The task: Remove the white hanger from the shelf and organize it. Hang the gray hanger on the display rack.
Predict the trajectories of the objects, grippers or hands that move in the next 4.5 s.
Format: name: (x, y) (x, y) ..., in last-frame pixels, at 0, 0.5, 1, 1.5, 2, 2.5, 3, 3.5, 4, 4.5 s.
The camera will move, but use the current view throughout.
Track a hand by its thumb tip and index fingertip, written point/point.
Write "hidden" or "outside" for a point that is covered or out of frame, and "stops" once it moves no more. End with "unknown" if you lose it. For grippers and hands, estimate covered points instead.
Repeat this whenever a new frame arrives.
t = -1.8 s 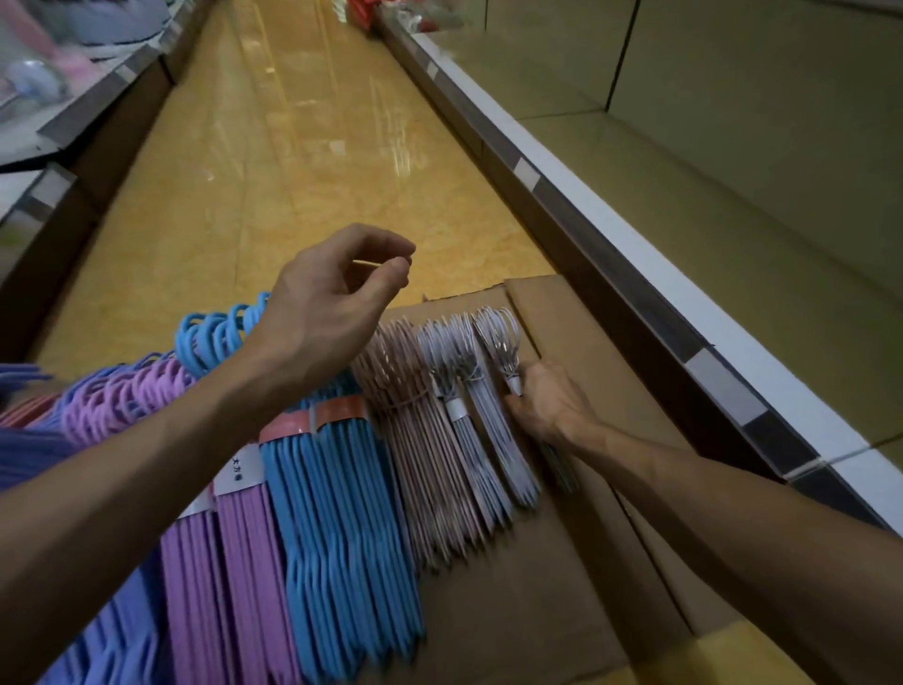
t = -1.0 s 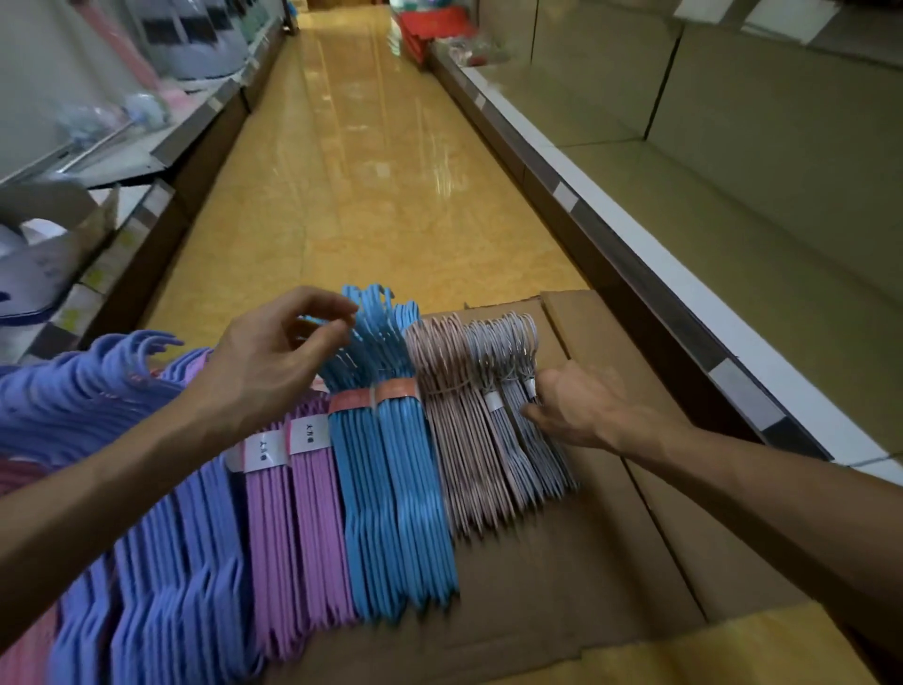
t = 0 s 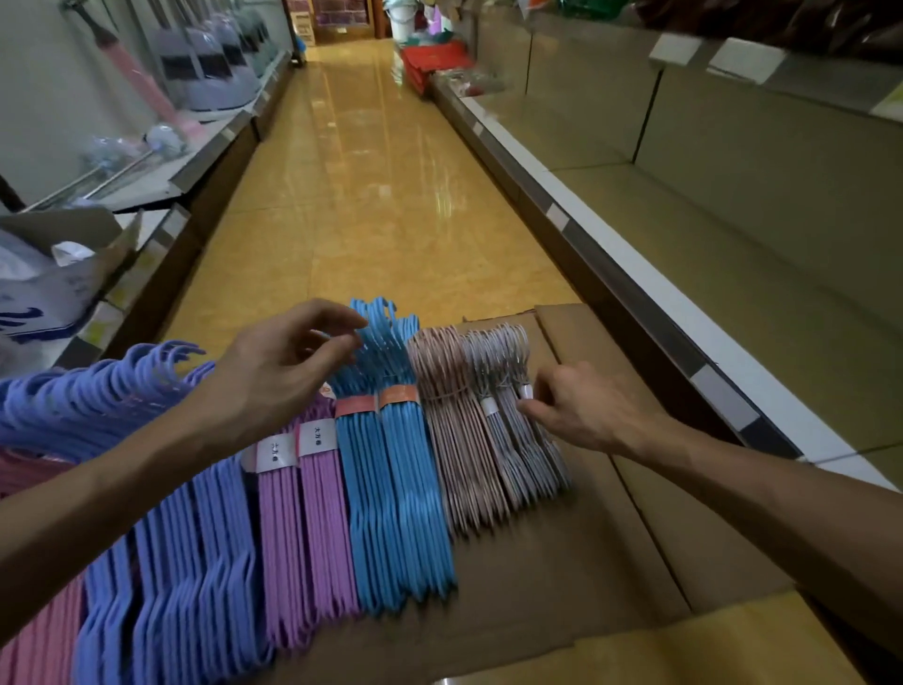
gray wire hanger bundle: (514, 412) (514, 412) (520, 404) (522, 397) (519, 386) (540, 356) (556, 265) (484, 243) (385, 156) hidden
left hand: (353, 340)/(367, 325) (515, 360)/(530, 323) (489, 339)/(549, 307) (515, 344)/(564, 311) (539, 336)/(553, 308) (503, 296)/(506, 275) (469, 239)/(438, 222) (428, 212)/(426, 217) (322, 152)/(315, 151) unknown
right hand: (515, 396)/(535, 402) (525, 437)/(559, 391) (502, 440)/(545, 394) (491, 422)/(549, 378) (492, 414)/(547, 384) (517, 363)/(568, 356) (550, 307)/(574, 267) (498, 291)/(499, 253) (407, 208)/(415, 179) unknown

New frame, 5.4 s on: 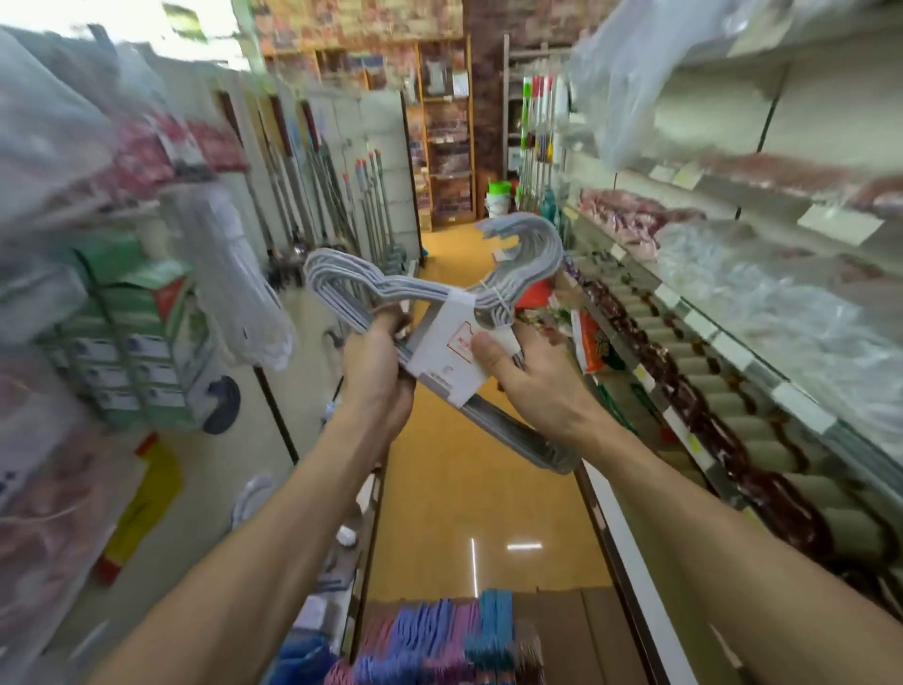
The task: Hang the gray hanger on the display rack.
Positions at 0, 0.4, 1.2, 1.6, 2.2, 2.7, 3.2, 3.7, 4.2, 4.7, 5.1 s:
gray wire hanger bundle: (454, 336) (384, 321) outside hidden hidden hidden hidden hidden hidden hidden hidden
left hand: (404, 304)/(407, 306) (329, 287)/(307, 271) unknown
right hand: (479, 332)/(475, 339) (403, 316)/(400, 308) unknown

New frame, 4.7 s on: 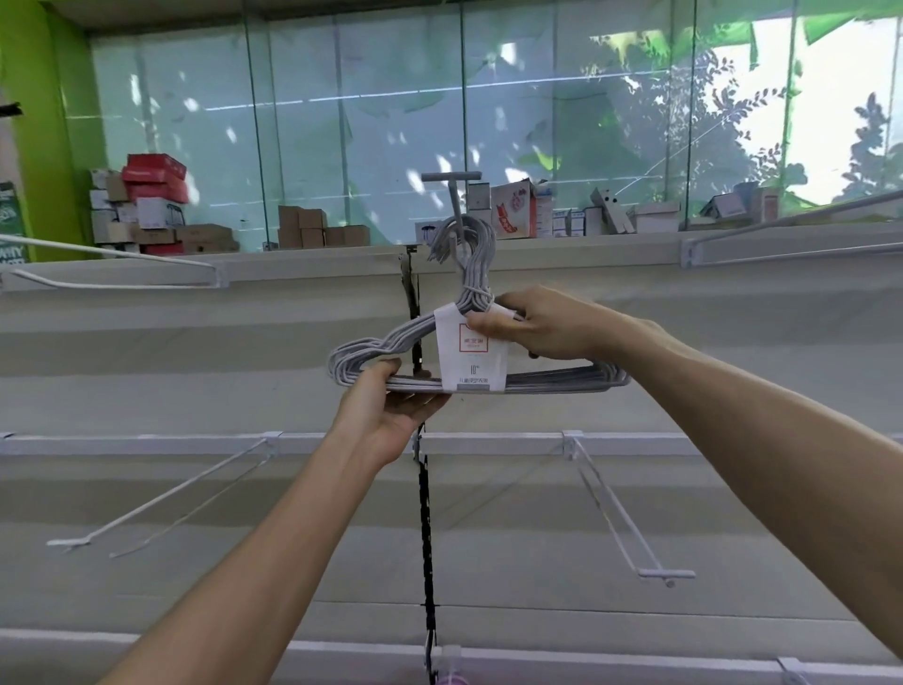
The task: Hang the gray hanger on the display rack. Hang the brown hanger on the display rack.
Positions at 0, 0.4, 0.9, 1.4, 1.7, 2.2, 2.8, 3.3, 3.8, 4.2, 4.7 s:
left hand: (411, 363)/(418, 368) (414, 373)/(420, 376) (414, 384)/(423, 392) (421, 418)/(438, 415) (489, 415)/(510, 411) (896, 507)/outside unknown
right hand: (470, 311)/(486, 335) (471, 325)/(486, 335) (466, 329)/(492, 331) (542, 379)/(554, 379) (646, 433)/(645, 440) outside unknown

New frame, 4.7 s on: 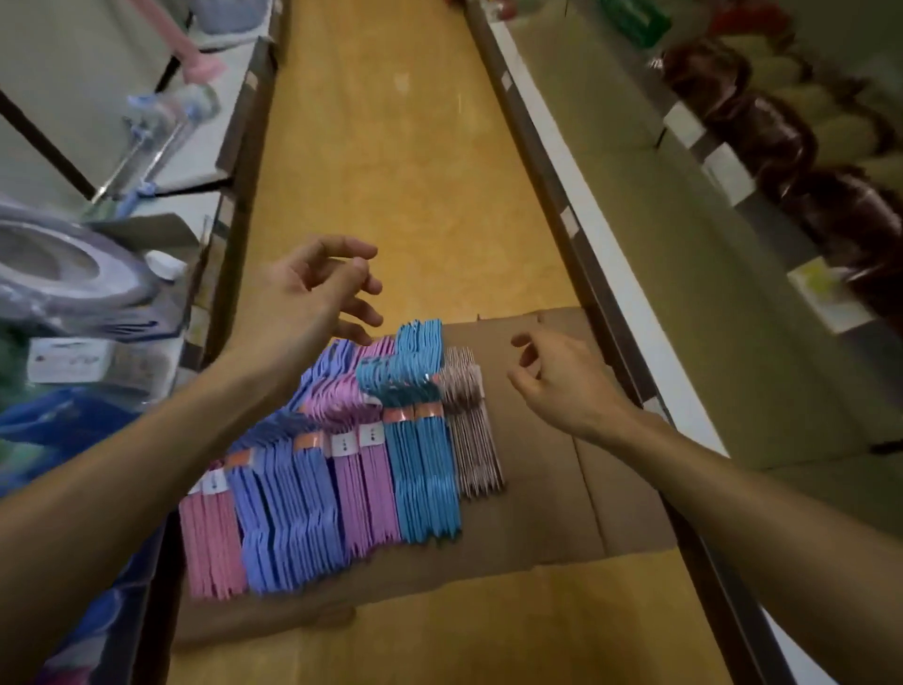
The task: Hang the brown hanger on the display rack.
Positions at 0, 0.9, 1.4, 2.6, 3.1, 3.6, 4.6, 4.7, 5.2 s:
pinkish-brown wire hanger bundle: (471, 421) (470, 427) (478, 425) (528, 393) (526, 368) (524, 289) hidden hidden hidden
left hand: (358, 260)/(373, 253) (459, 391)/(449, 359) (490, 383)/(480, 357) (496, 351)/(466, 338) (491, 330)/(472, 319) (456, 208)/(434, 207) unknown
right hand: (503, 364)/(508, 337) (475, 432)/(484, 424) (472, 425)/(494, 412) (535, 422)/(536, 397) (538, 402)/(539, 370) (572, 344)/(559, 272) unknown

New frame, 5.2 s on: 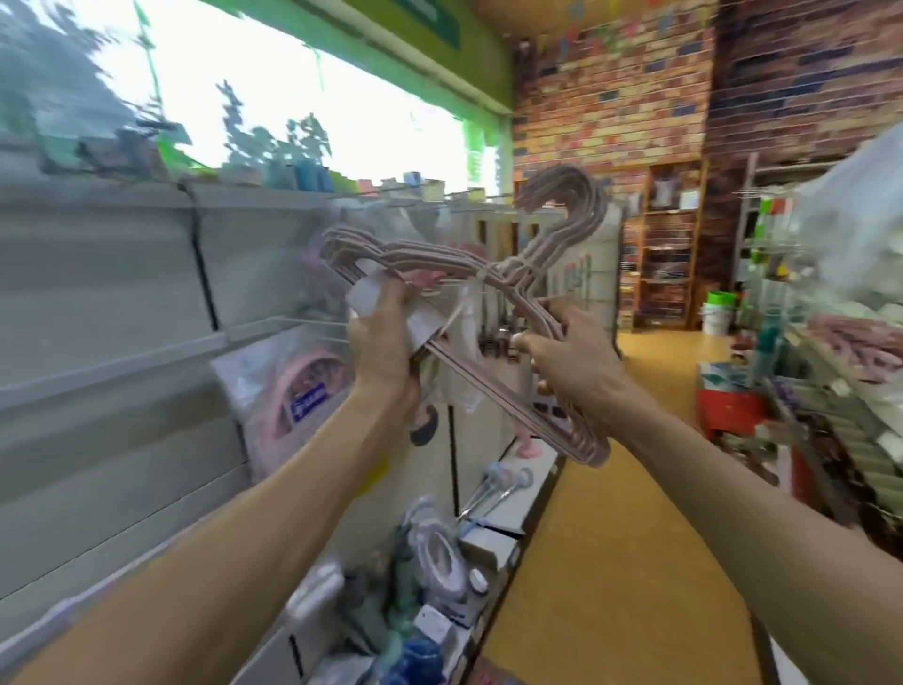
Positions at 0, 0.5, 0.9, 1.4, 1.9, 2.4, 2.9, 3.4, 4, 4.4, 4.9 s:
pinkish-brown wire hanger bundle: (480, 318) (289, 302) (3, 289) outside hidden hidden hidden hidden hidden hidden hidden
left hand: (418, 285)/(416, 284) (47, 260)/(63, 267) unknown
right hand: (519, 332)/(513, 321) (275, 340)/(256, 311) outside unknown

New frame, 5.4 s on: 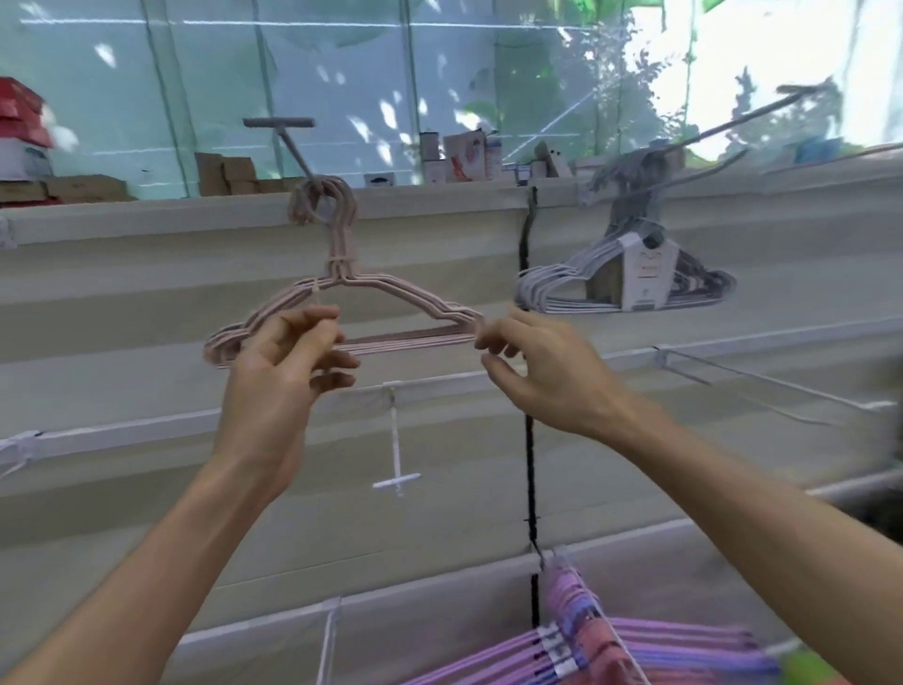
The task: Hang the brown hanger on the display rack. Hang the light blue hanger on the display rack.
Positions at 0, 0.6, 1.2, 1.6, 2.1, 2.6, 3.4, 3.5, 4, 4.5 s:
left hand: (329, 325)/(340, 315) (855, 283)/(827, 278) outside outside outside outside outside outside outside outside
right hand: (484, 357)/(478, 347) outside/(888, 437) outside unknown

